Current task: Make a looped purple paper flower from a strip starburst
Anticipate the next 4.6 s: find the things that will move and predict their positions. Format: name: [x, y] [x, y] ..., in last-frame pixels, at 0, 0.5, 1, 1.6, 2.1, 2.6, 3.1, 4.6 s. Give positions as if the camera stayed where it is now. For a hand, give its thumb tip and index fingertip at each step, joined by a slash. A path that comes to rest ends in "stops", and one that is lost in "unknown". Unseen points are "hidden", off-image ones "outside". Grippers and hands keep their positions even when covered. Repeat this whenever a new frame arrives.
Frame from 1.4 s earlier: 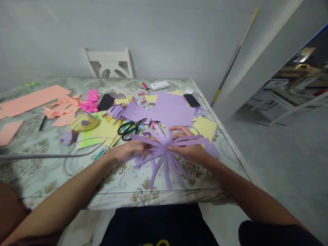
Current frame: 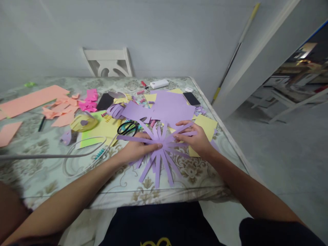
purple paper strip starburst: [162, 145] [160, 143] [159, 142] [160, 143] [159, 142] [158, 141] [155, 137] [154, 136]
left hand: [162, 146]/[154, 151] [160, 144]/[155, 145] [159, 142]/[155, 142] [161, 143]/[156, 145] [160, 141]/[155, 144] [160, 140]/[154, 144] [156, 135]/[151, 137] [156, 133]/[150, 137]
right hand: [174, 135]/[177, 126] [181, 125]/[185, 121] [176, 129]/[178, 126] [171, 134]/[171, 132] [170, 134]/[171, 133] [171, 135]/[170, 134] [170, 135]/[172, 145] [171, 132]/[176, 139]

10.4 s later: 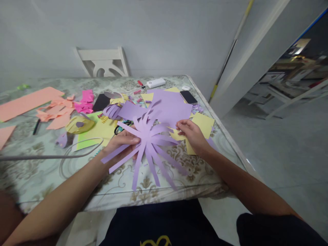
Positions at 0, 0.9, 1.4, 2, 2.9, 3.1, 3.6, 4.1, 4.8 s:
purple paper strip starburst: [146, 139] [156, 153] stops
black-handled scissors: [125, 126] [134, 123] [133, 126] [130, 119] [140, 122] [140, 122] [142, 125] [153, 142] [154, 144]
thin white tape roll: hidden [184, 128] [185, 127] [178, 126] [171, 137] [170, 138] [172, 142] [168, 145] [163, 141]
left hand: [142, 141]/[149, 138] [141, 125]/[139, 122] [129, 127]/[128, 125] [128, 123]/[126, 116] [139, 127]/[136, 124] [139, 127]/[136, 124] [143, 129]/[137, 128] [165, 151]/[155, 152] [164, 152]/[153, 152]
right hand: [178, 124]/[178, 125] [182, 134]/[178, 121] [182, 131]/[180, 122] [176, 127]/[175, 121] [175, 126]/[171, 129] [168, 137]/[168, 130] [172, 133]/[172, 126] [170, 137]/[172, 129] [162, 150]/[161, 137]

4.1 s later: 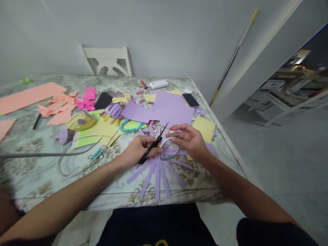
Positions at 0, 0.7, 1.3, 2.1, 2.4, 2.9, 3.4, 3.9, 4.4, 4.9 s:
black-handled scissors: [155, 143] [156, 146] [161, 150] [162, 155] stops
thin white tape roll: [170, 147] [165, 143] [164, 146] [162, 144] stops
left hand: [166, 153]/[156, 153] [165, 154]/[154, 153] [156, 154]/[152, 157] stops
right hand: [172, 140]/[174, 131] [163, 152]/[162, 139] [165, 153]/[165, 146] [164, 150]/[165, 145] [164, 150]/[165, 146] [164, 150]/[165, 145] [165, 149]/[166, 146] [165, 150]/[166, 146] [165, 149]/[167, 150] [165, 150]/[166, 145]

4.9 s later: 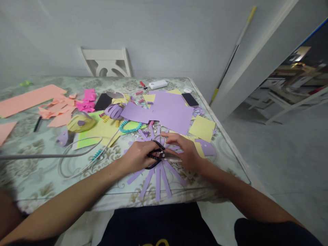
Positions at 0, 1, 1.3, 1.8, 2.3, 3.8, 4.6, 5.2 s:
black-handled scissors: [161, 154] [151, 141] [149, 132] [148, 131] [149, 132] [148, 136] stops
thin white tape roll: [161, 145] [164, 144] [166, 141] [166, 141] stops
left hand: [154, 154]/[156, 156] [162, 147]/[152, 148] [152, 136]/[142, 140] [148, 135]/[141, 137] [145, 136]/[142, 137] [145, 140]/[141, 141] stops
right hand: [164, 150]/[165, 145] [162, 156]/[163, 134] [164, 151]/[167, 132] stops

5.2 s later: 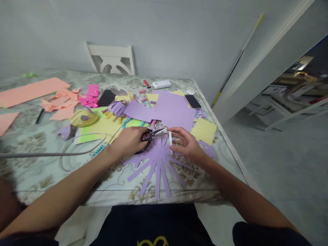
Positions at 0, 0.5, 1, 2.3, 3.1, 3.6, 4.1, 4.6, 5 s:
black-handled scissors: [151, 135] [153, 138] [154, 140] [153, 141] [133, 123] [131, 123] stops
thin white tape roll: [171, 142] [170, 143] [168, 146] [167, 146] [182, 135] [186, 135] stops
left hand: [146, 139]/[144, 139] [148, 141]/[145, 142] [149, 142]/[147, 143] [149, 143]/[146, 145] [132, 122]/[129, 120] [158, 139]/[160, 138] [159, 138]/[159, 138] [158, 138]/[156, 140] [154, 140]/[153, 141]
right hand: [169, 147]/[168, 131] [169, 148]/[167, 132] [169, 151]/[163, 135] [169, 153]/[163, 143] [180, 138]/[175, 129] [166, 159]/[159, 138] [166, 162]/[158, 136] [165, 164]/[157, 135] [174, 172]/[160, 152]

